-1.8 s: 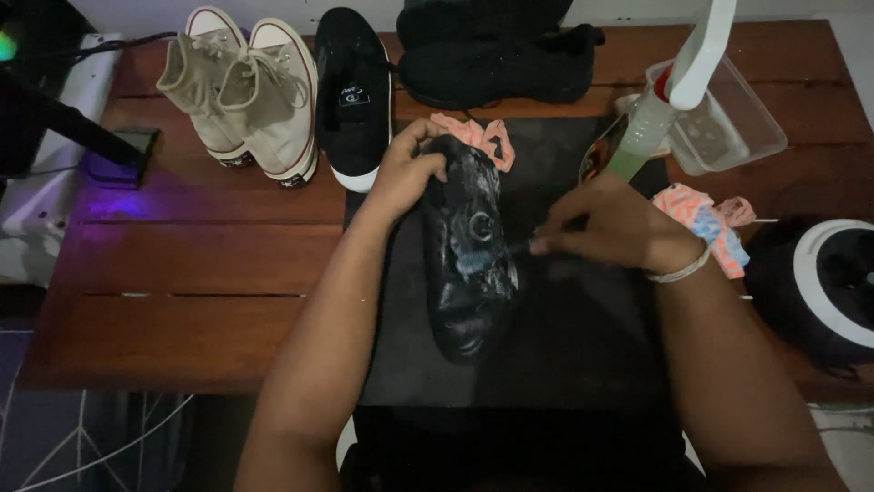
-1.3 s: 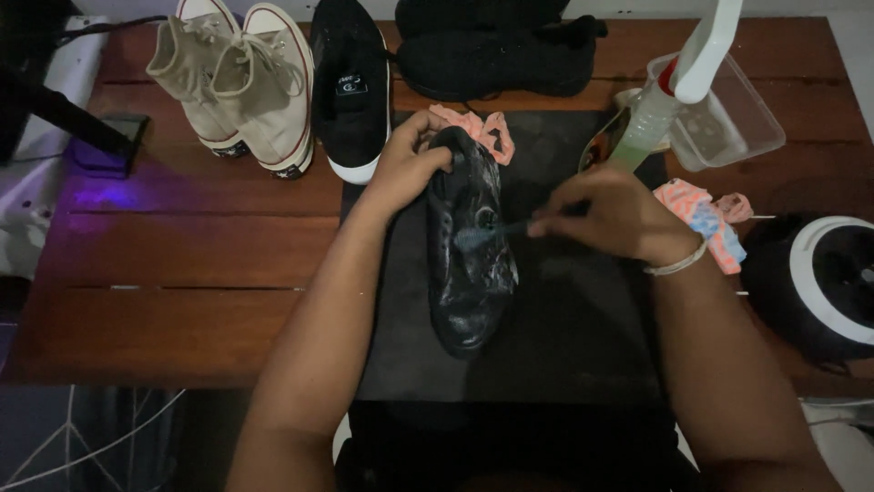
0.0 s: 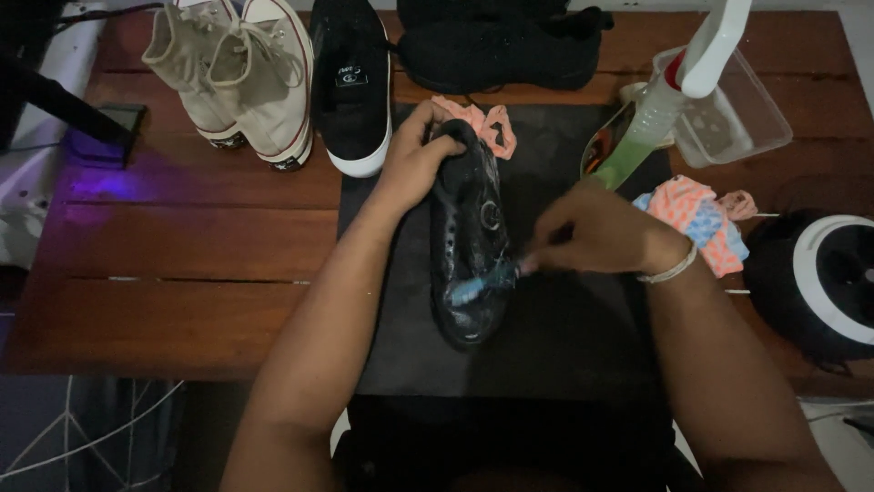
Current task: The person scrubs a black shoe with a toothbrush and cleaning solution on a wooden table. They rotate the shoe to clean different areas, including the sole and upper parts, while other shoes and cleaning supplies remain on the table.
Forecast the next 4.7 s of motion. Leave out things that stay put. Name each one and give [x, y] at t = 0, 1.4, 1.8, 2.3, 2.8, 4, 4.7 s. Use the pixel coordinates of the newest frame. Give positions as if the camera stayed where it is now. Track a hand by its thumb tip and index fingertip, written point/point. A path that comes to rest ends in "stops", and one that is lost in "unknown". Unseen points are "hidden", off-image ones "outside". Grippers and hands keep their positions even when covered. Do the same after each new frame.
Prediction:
soapy black shoe: [468, 232] [448, 200] [455, 194] [457, 195] [469, 190] [483, 186] [481, 186]
blue toothbrush: [508, 272] [526, 235] [534, 209] [531, 255] [551, 229] [540, 228] [532, 252]
left hand: [460, 144]/[455, 129] [408, 117]/[431, 101] [400, 117]/[418, 100] [402, 112]/[419, 100] [415, 112]/[416, 111] [445, 118]/[428, 110] [444, 116]/[424, 105]
right hand: [524, 264]/[532, 263] [543, 233]/[559, 234] [552, 210]/[562, 205] [549, 250]/[558, 251] [567, 234]/[596, 240] [556, 230]/[574, 227] [551, 244]/[564, 249]

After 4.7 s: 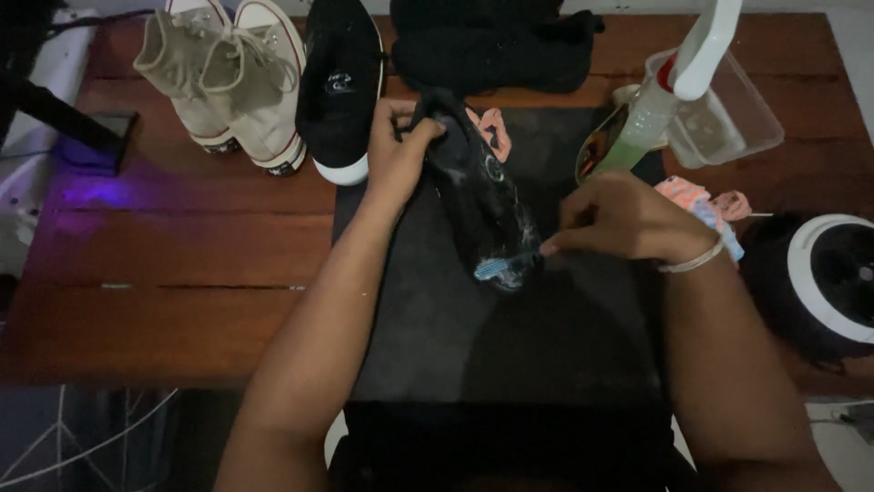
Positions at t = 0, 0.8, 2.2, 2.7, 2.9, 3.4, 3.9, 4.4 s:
soapy black shoe: [478, 189] [482, 186] [466, 215] [450, 216] stops
blue toothbrush: [530, 254] [557, 188] [789, 104] [715, 111] [723, 99] [709, 102] [718, 126] [753, 159]
left hand: [440, 119]/[419, 107] [460, 149]/[436, 103] [460, 132]/[455, 150] [443, 134]/[438, 150] [440, 131]/[431, 148] [442, 131]/[435, 148] [441, 129]/[440, 147] [442, 130]/[432, 152]
right hand: [548, 246]/[561, 251] [574, 187]/[592, 197] [823, 114]/[821, 96] [748, 117]/[737, 130] [745, 124]/[740, 111] [736, 111]/[747, 126] [766, 131]/[765, 145] [800, 156]/[813, 175]

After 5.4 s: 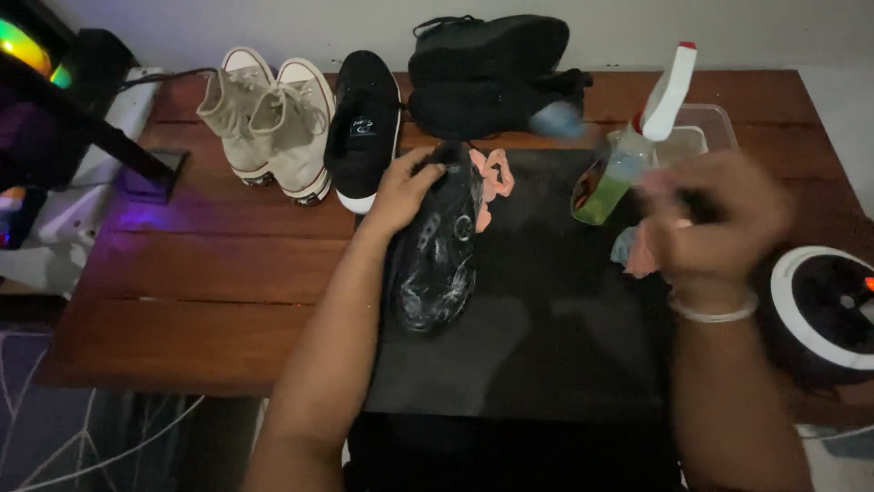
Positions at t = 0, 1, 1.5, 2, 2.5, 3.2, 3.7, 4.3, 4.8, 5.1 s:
soapy black shoe: [438, 239] [453, 246] [463, 263] [468, 270] [460, 254] [467, 255] [448, 256] [443, 256] stops
blue toothbrush: [615, 154] [491, 226] [490, 234] [509, 252] [508, 259] [533, 214] [496, 269] [501, 252] [504, 279] [505, 268]
left hand: [444, 165]/[448, 153] [465, 149]/[445, 161] [431, 181]/[447, 166] [441, 165]/[484, 152] [440, 142]/[482, 171] [457, 148]/[480, 156] [441, 145]/[463, 154] [441, 149]/[457, 154] [451, 144]/[472, 158] [438, 147]/[451, 159]
right hand: [654, 172]/[650, 178] [518, 234]/[504, 225] [522, 233]/[512, 228] [542, 248]/[533, 246] [540, 255]/[537, 260] [559, 223]/[559, 225] [519, 267]/[520, 263] [523, 250]/[524, 243] [526, 273]/[528, 273] [528, 260]/[530, 260]

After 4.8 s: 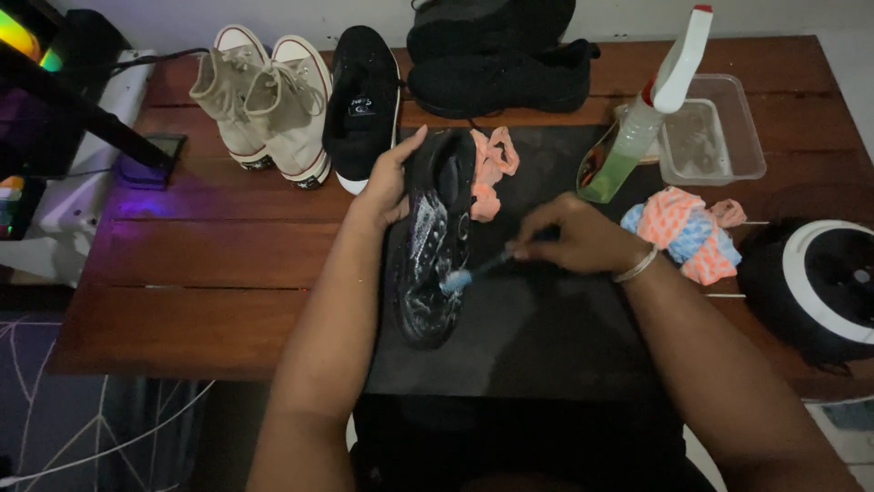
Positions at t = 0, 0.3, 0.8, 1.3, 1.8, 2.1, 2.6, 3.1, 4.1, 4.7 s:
soapy black shoe: [432, 238] [430, 238] [432, 239] [449, 252] [453, 252] [456, 252] [463, 253] [464, 253] [465, 251] [456, 249]
blue toothbrush: [492, 262] [493, 251] [505, 242] [514, 201] [512, 211] [512, 201] [501, 241] [499, 242] [495, 251] [513, 196]
left hand: [436, 124]/[460, 139] [426, 127]/[440, 140] [429, 128]/[441, 141] [453, 139]/[457, 143] [454, 142]/[462, 155] [455, 145]/[464, 158] [462, 142]/[468, 164] [463, 144]/[469, 163] [465, 143]/[470, 160] [452, 138]/[460, 159]
right hand: [514, 256]/[515, 255] [516, 243]/[518, 243] [527, 241]/[528, 239] [537, 201]/[538, 205] [541, 220]/[540, 221] [543, 202]/[556, 224] [533, 236]/[539, 250] [542, 237]/[527, 241] [527, 253]/[522, 254] [554, 212]/[542, 208]

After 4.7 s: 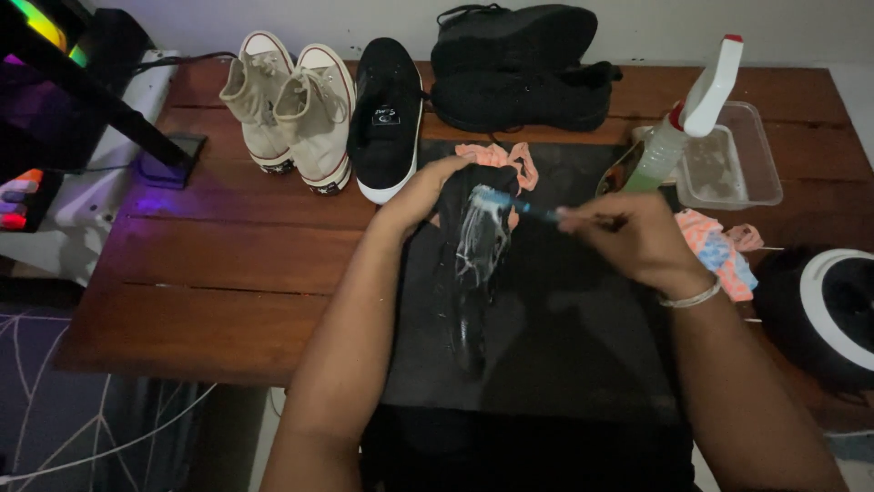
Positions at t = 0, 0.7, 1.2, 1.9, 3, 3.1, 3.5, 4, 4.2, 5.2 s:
soapy black shoe: [474, 261] [469, 259] [471, 261] [474, 261] [486, 259] stops
blue toothbrush: [535, 210] [539, 224] [526, 264] [506, 295] [514, 268] [515, 298] [521, 286] [531, 249] [532, 295] [529, 320]
left hand: [477, 152]/[481, 172] [473, 149]/[476, 171] [478, 148]/[478, 171] [482, 151]/[480, 174] [483, 157]/[491, 176] [481, 155]/[488, 174] [485, 152]/[493, 173] [484, 151]/[490, 175] [478, 154]/[496, 157] [485, 153]/[489, 173]
right hand: [576, 229]/[565, 224] [570, 239]/[560, 230] [560, 274]/[541, 255] [535, 290]/[538, 298] [539, 270]/[553, 272] [539, 293]/[557, 295] [543, 280]/[558, 285] [558, 251]/[578, 255] [558, 283]/[583, 287] [550, 301]/[565, 311]

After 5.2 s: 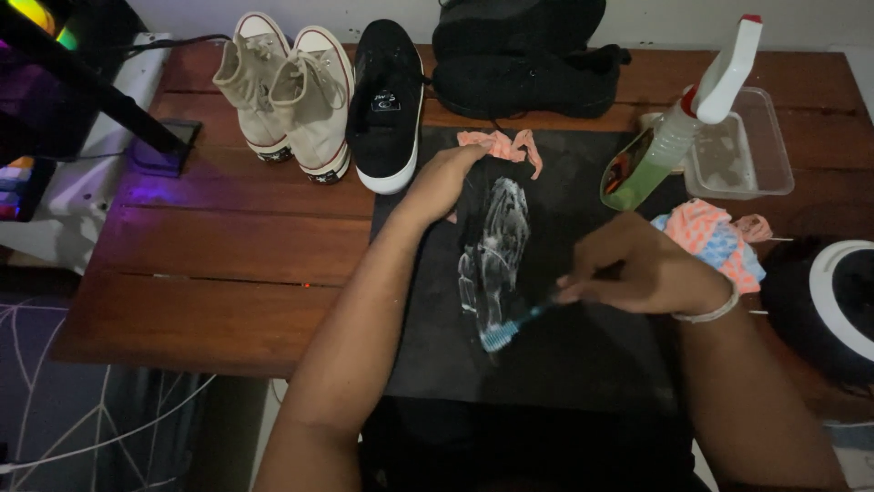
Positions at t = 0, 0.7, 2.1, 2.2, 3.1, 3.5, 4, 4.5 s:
blue toothbrush: [533, 313] [527, 324] [517, 329] [511, 297] [524, 268] [536, 247] [553, 183] [540, 186]
right hand: [554, 294]/[569, 304] [547, 302]/[551, 314] [556, 307]/[543, 319] [549, 286]/[547, 294] [556, 261]/[563, 264] [566, 247]/[566, 248] [582, 198]/[595, 205] [573, 207]/[565, 205]

